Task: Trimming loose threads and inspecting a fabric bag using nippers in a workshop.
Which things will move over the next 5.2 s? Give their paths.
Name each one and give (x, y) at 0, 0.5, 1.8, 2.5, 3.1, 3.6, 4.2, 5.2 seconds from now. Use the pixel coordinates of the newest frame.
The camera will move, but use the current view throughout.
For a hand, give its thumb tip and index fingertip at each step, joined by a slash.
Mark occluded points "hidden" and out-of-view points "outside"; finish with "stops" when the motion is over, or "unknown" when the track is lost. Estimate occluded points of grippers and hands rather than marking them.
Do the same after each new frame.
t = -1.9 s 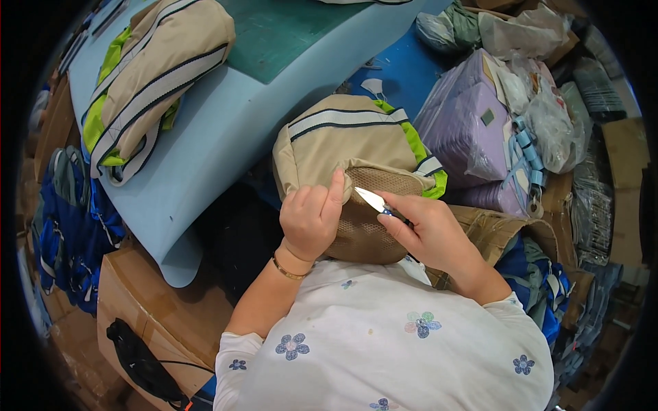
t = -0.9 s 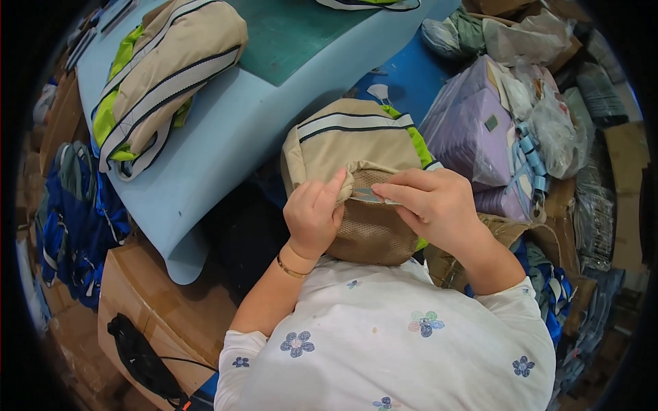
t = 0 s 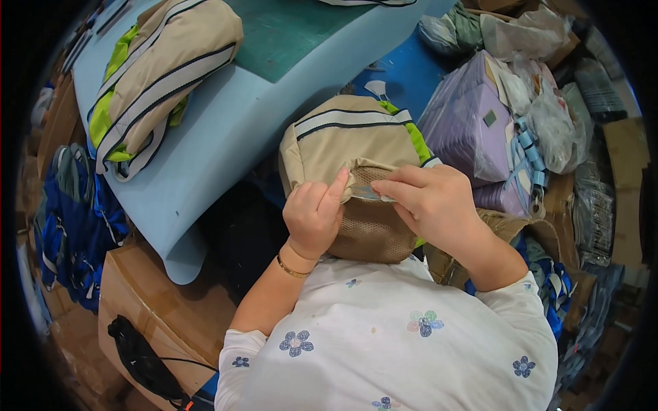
beige and lime green fabric bag: (356, 172) (354, 174) (358, 175) (355, 173) (357, 175) (351, 170) (352, 173) (341, 176)
blue-handled thread nippers: (378, 195) (433, 155) (439, 162) (425, 184) (497, 122) (554, 150) (511, 146) (429, 155)
left hand: (332, 197)/(347, 168) (294, 187)/(286, 170) (364, 214)/(360, 195) (378, 196)/(383, 173) (390, 203)/(386, 199) (354, 210)/(347, 197) (357, 214)/(364, 184) (373, 223)/(387, 208)
right hand: (401, 200)/(384, 188) (424, 167)/(419, 159) (421, 176)/(422, 171) (405, 203)/(411, 191) (481, 132)/(488, 124) (549, 134)/(555, 139) (497, 145)/(501, 143) (412, 162)/(415, 155)

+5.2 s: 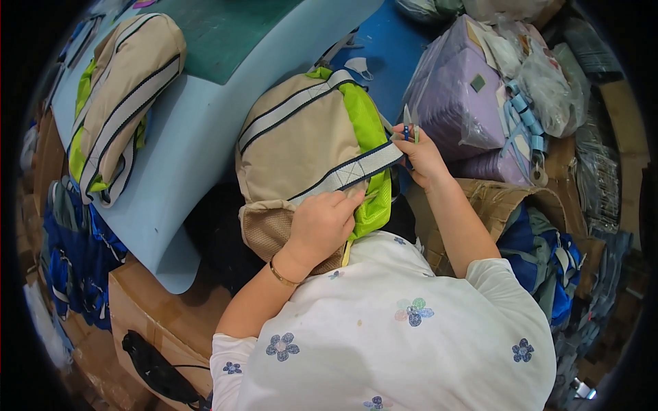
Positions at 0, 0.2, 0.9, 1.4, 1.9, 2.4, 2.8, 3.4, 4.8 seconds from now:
blue-handled thread nippers: (409, 128) (414, 132) (398, 144) (381, 154) (391, 159) (390, 160) (390, 161) (421, 126) (417, 97)
left hand: (351, 211)/(364, 193) (350, 209)/(363, 188) (348, 183)/(339, 159) (349, 186)/(339, 164) (353, 182)/(343, 171) (353, 182)/(345, 173) (352, 181)/(347, 172) (324, 200)/(320, 168) (257, 202)/(247, 201)
right hand: (392, 139)/(394, 131) (396, 142)/(399, 131) (387, 149)/(385, 142) (364, 174)/(373, 164) (371, 185)/(384, 170) (371, 187)/(386, 174) (374, 186)/(387, 174) (403, 137)/(416, 135) (396, 113)/(409, 108)

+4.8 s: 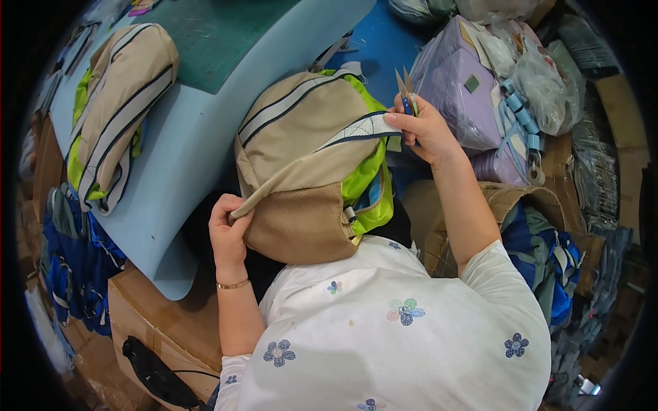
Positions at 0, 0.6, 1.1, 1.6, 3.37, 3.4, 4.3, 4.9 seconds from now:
beige and lime green fabric bag: (315, 164) (313, 170) (319, 170) (324, 165) (314, 164) (314, 166) (307, 174) (309, 177)
blue-handled thread nippers: (408, 100) (418, 119) (431, 150) (436, 149) (341, 146) (344, 147) (340, 136) (365, 130)
left hand: (252, 209)/(242, 207) (267, 242)/(264, 241) (316, 260)/(322, 252) (288, 224)/(281, 217) (250, 139)/(272, 135) (249, 140)/(271, 138) (291, 164)/(276, 156) (288, 163)/(280, 152)
right hand: (387, 117)/(401, 112) (402, 139)/(413, 129) (418, 162)/(425, 156) (423, 161)/(430, 154) (325, 148)/(328, 141) (326, 149)/(330, 143) (314, 159)/(315, 138) (329, 157)/(342, 143)

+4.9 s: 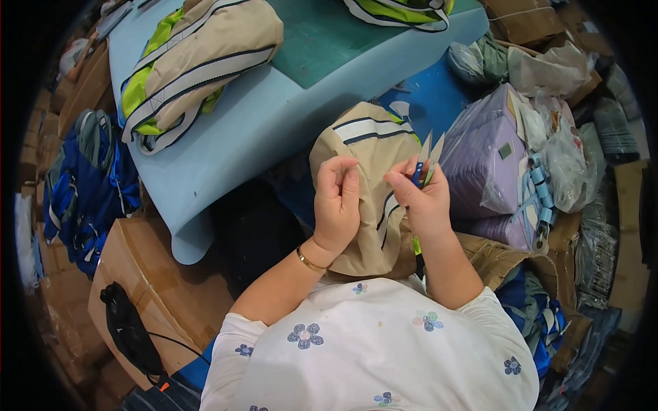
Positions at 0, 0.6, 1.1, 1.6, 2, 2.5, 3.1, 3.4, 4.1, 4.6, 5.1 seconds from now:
blue-handled thread nippers: (425, 166) (418, 175) (417, 193) (405, 196) (406, 198) (416, 197) (396, 180) (406, 189) (405, 200) (412, 196) (407, 201)
left hand: (355, 172)/(350, 161) (373, 192)/(369, 170) (365, 185)/(360, 170) (370, 189)/(366, 173) (371, 192)/(367, 174) (370, 190)/(367, 175) (352, 173)/(347, 165) (361, 186)/(355, 170) (369, 197)/(364, 180) stops
right hand: (390, 179)/(403, 171) (385, 182)/(398, 172) (404, 209)/(412, 183) (402, 212)/(400, 178) (402, 212)/(400, 179) (409, 207)/(406, 178) (383, 191)/(388, 172) (399, 203)/(404, 166) (406, 215)/(404, 182) (409, 208)/(408, 181) (409, 214)/(404, 184)

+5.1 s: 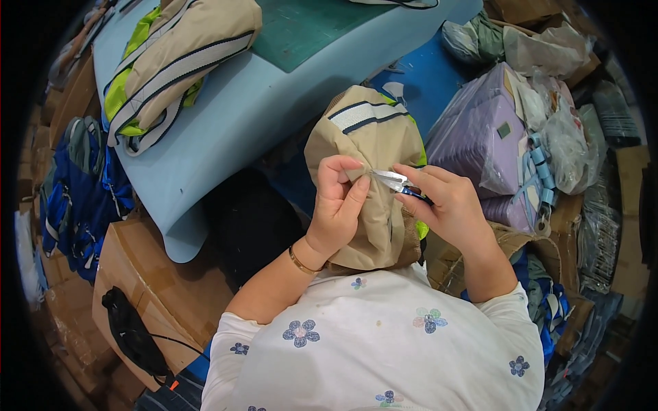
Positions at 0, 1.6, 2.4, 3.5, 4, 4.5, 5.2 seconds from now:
blue-handled thread nippers: (402, 185) (405, 187) (390, 161) (401, 172) (398, 178) (393, 187) (380, 164)
left hand: (363, 183)/(357, 165) (364, 186)/(358, 168) (358, 174)/(348, 159) (357, 184)/(352, 167) (361, 183)/(354, 168) (354, 181)/(347, 165) (337, 173)/(324, 153)
right hand: (404, 198)/(397, 167) (408, 199)/(403, 172) (382, 171)/(381, 155) (412, 186)/(409, 160) (414, 192)/(408, 167) (413, 197)/(409, 174) (385, 174)/(378, 146)

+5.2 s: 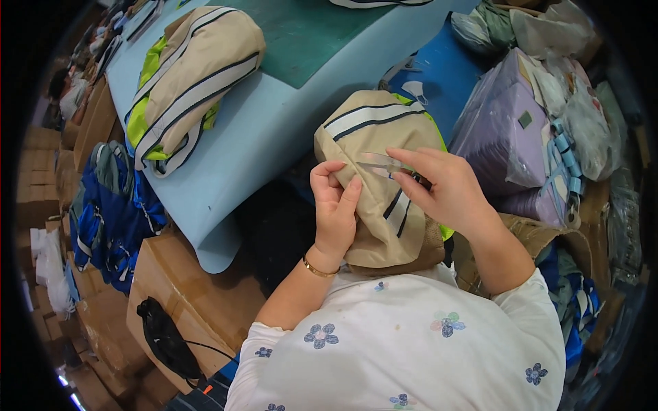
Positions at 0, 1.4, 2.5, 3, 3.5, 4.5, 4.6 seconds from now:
beige and lime green fabric bag: (382, 180) (381, 181) (379, 176) (392, 171) (388, 168) (405, 168) (405, 170)
blue-handled thread nippers: (396, 169) (405, 173) (462, 152) (484, 154) (493, 164) (504, 154) (509, 154)
left hand: (355, 181)/(341, 162) (344, 181)/(337, 163) (338, 199)/(313, 151) (325, 128)/(337, 134) (297, 122)/(316, 121) (366, 208)/(387, 179) (359, 217)/(382, 197)
right hand: (401, 177)/(391, 150) (419, 175)/(412, 156) (449, 148)/(452, 150) (464, 152)/(473, 151) (478, 157)/(485, 160) (489, 148)/(485, 139) (491, 148)/(490, 141)

